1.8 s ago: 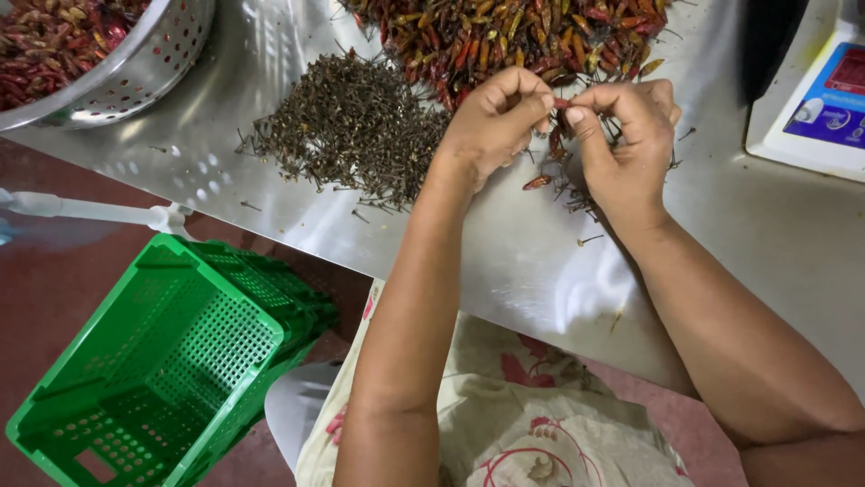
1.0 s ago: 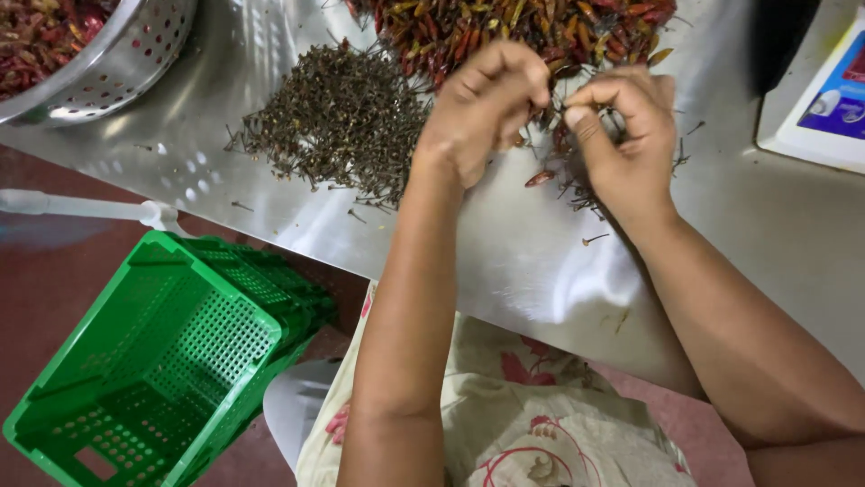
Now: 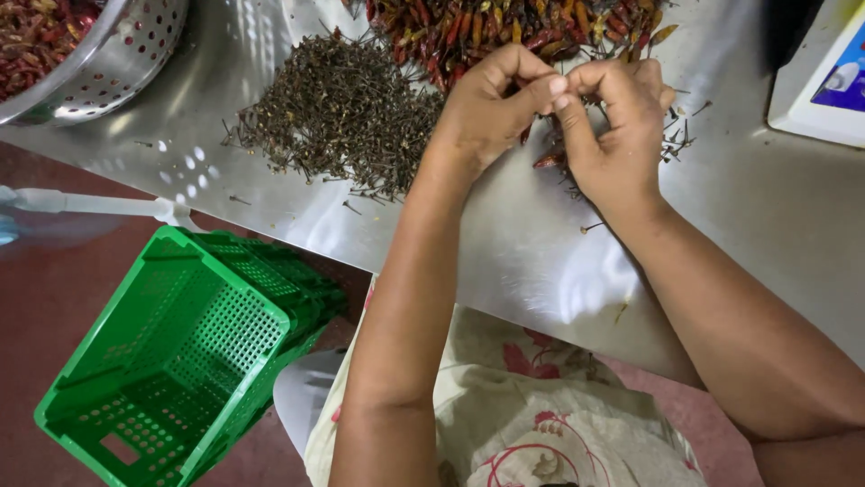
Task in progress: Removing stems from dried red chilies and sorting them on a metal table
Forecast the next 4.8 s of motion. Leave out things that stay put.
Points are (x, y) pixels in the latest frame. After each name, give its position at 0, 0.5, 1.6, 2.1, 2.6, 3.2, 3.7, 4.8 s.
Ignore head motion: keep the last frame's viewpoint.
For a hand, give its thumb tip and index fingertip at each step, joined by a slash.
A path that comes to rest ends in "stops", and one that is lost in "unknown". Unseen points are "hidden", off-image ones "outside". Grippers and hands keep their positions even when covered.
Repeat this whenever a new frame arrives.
handful of dried chilies: hidden hidden (454, 78) (456, 77) hidden hidden (453, 76) (519, 81)
dark red dried chili: hidden hidden (521, 132) (525, 130) (562, 87) (560, 84) hidden hidden
yellow-brown dried chili: hidden hidden hidden hidden hidden hidden (511, 100) (560, 85)
left hand: (562, 81)/(549, 90) (559, 80)/(539, 97) (455, 10)/(477, 30) (464, 15)/(478, 34) (561, 73)/(547, 89) (559, 74)/(545, 87) (451, 10)/(478, 29) (561, 74)/(550, 86)
right hand: (562, 91)/(566, 97) (565, 87)/(564, 99) (536, 121)/(521, 122) (534, 133)/(536, 127) (572, 83)/(562, 63) (575, 75)/(572, 90) (525, 133)/(526, 94) (559, 84)/(571, 92)

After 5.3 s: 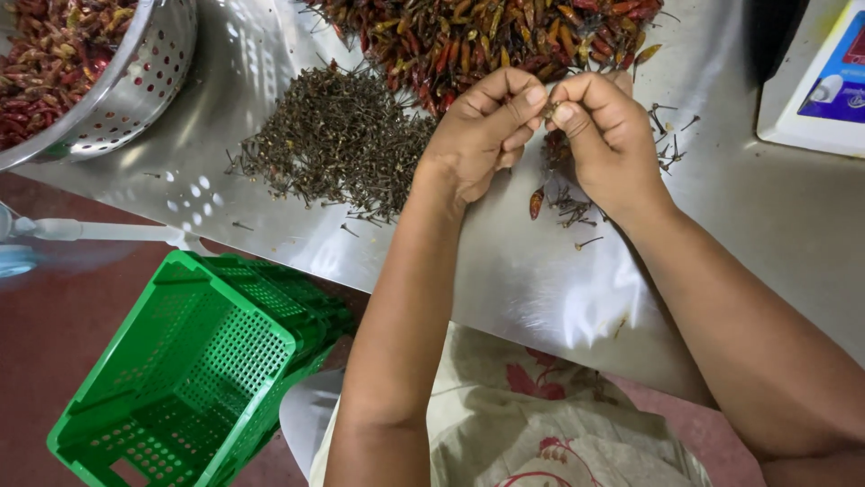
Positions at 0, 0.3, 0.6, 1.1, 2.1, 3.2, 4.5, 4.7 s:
small reddish-orange dried chili: (537, 203) (537, 203) (537, 203) (528, 183) hidden hidden hidden hidden
handful of dried chilies: (481, 103) (465, 105) (452, 106) (448, 96) hidden hidden (472, 105) (506, 130)
left hand: (540, 95)/(535, 102) (527, 88)/(530, 90) (457, 52)/(468, 66) (443, 39)/(471, 61) (519, 82)/(518, 86) (561, 110)/(548, 118) (481, 64)/(484, 68) (533, 84)/(532, 92)
right hand: (560, 100)/(552, 120) (563, 99)/(553, 115) (534, 120)/(527, 101) (547, 177)/(540, 169) (582, 104)/(591, 105) (564, 113)/(573, 90) (564, 147)/(561, 153) (604, 85)/(611, 82)

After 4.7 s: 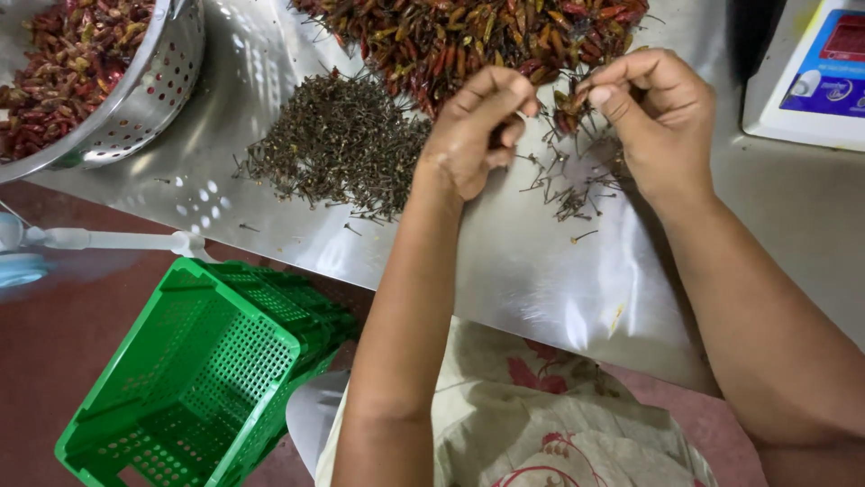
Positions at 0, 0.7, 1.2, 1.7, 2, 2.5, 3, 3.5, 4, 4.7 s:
handful of dried chilies: (497, 131) (487, 124) (481, 119) (497, 109) (514, 117) (490, 117) (502, 126) (499, 128) hidden hidden
yellow-orange dried chili: hidden hidden hidden (569, 101) (561, 121) hidden hidden hidden hidden hidden
left hand: (522, 87)/(521, 95) (557, 121)/(548, 122) (499, 83)/(505, 85) (533, 97)/(538, 104) (560, 118)/(551, 119) (497, 68)/(513, 83) (526, 84)/(527, 94) (520, 84)/(523, 93) (544, 100)/(536, 114) (556, 120)/(549, 122)
right hand: (589, 86)/(596, 83) (569, 106)/(563, 111) (572, 127)/(570, 105) (584, 102)/(587, 104) (564, 118)/(574, 124) (558, 137)/(588, 117) (581, 123)/(582, 123) (605, 118)/(559, 115) (570, 111)/(568, 109) (564, 110)/(565, 114)

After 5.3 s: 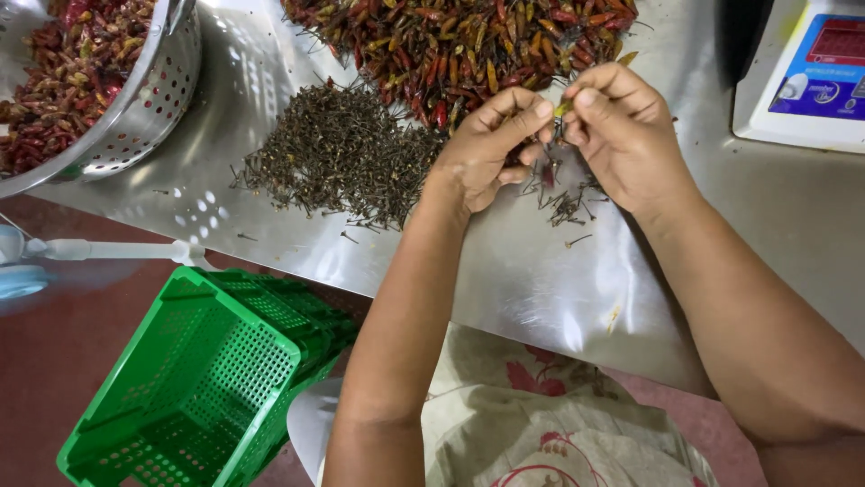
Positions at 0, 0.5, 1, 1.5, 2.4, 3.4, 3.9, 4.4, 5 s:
handful of dried chilies: hidden hidden hidden (473, 126) (523, 158) (502, 133) hidden hidden hidden
yellow-green dried chili: (562, 108) (550, 114) (550, 128) (489, 110) hidden hidden hidden hidden hidden
left hand: (546, 114)/(543, 118) (545, 120)/(536, 118) (554, 129)/(544, 128) (488, 91)/(486, 103) (554, 122)/(553, 129) (507, 102)/(513, 114) (457, 63)/(467, 79) outside (517, 72)/(517, 46)
right hand: (574, 98)/(574, 95) (557, 103)/(559, 109) (563, 111)/(563, 119) (607, 99)/(612, 112) (567, 147)/(570, 138) (591, 89)/(591, 97) (623, 70)/(617, 54) (706, 51)/(687, 43) (611, 74)/(600, 50)

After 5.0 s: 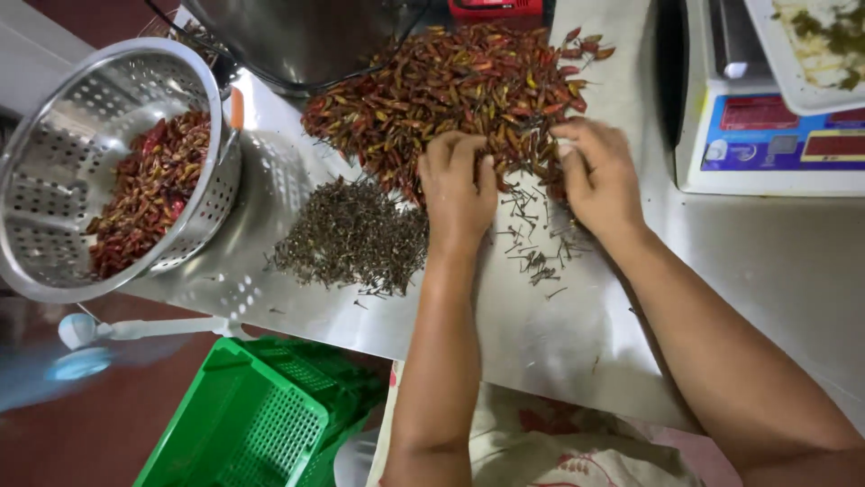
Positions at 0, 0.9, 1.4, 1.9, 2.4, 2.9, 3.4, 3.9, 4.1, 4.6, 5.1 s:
bunch of loose chili stems: (543, 243) (554, 238) (548, 227) (531, 206) (544, 222) (476, 238) (432, 232) (463, 246) stops
thin dark dried chili: hidden hidden hidden hidden hidden hidden hidden hidden hidden (514, 227) (589, 230)
left hand: (491, 154)/(487, 136) (470, 184)/(473, 150) (579, 261)/(584, 236) (525, 222)/(522, 201) (550, 240)/(535, 204) (584, 271)/(567, 234) (504, 257)/(506, 225) (495, 234)/(523, 209) (492, 234)/(516, 205) (512, 234)/(513, 228) (584, 237)/(583, 229)
right hand: (572, 146)/(558, 130) (602, 215)/(586, 173) (634, 213)/(600, 206) (631, 189)/(612, 190) (595, 226)/(573, 209) (601, 221)/(576, 201) (596, 218)/(576, 207) (593, 220)/(578, 206) (594, 220)/(580, 207) (592, 222)/(577, 216) (595, 233)/(598, 219)

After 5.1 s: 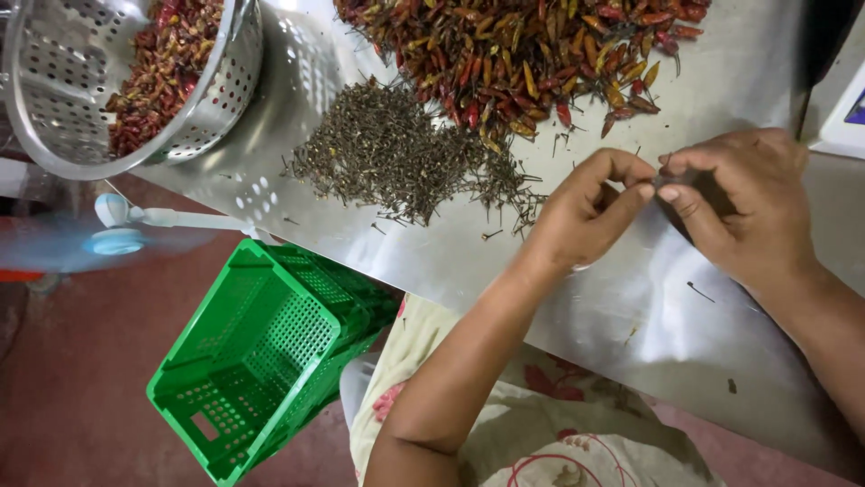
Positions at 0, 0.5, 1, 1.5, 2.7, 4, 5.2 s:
bunch of loose chili stems: (501, 183) (501, 183) (505, 184) (509, 185) (395, 146) hidden hidden
thin dark dried chili: (657, 181) (635, 192) hidden hidden hidden hidden hidden
left hand: (649, 189)/(650, 178) (657, 199)/(660, 189) (528, 219)/(551, 168) (432, 171)/(447, 144) (563, 55)/(568, 55) (561, 78)/(575, 68) (597, 92)/(586, 95)
right hand: (662, 186)/(671, 169) (676, 191)/(676, 192) (670, 162)/(671, 166) (754, 129)/(730, 139) (727, 138)/(711, 148) (614, 79)/(622, 55) (598, 85)/(600, 85)

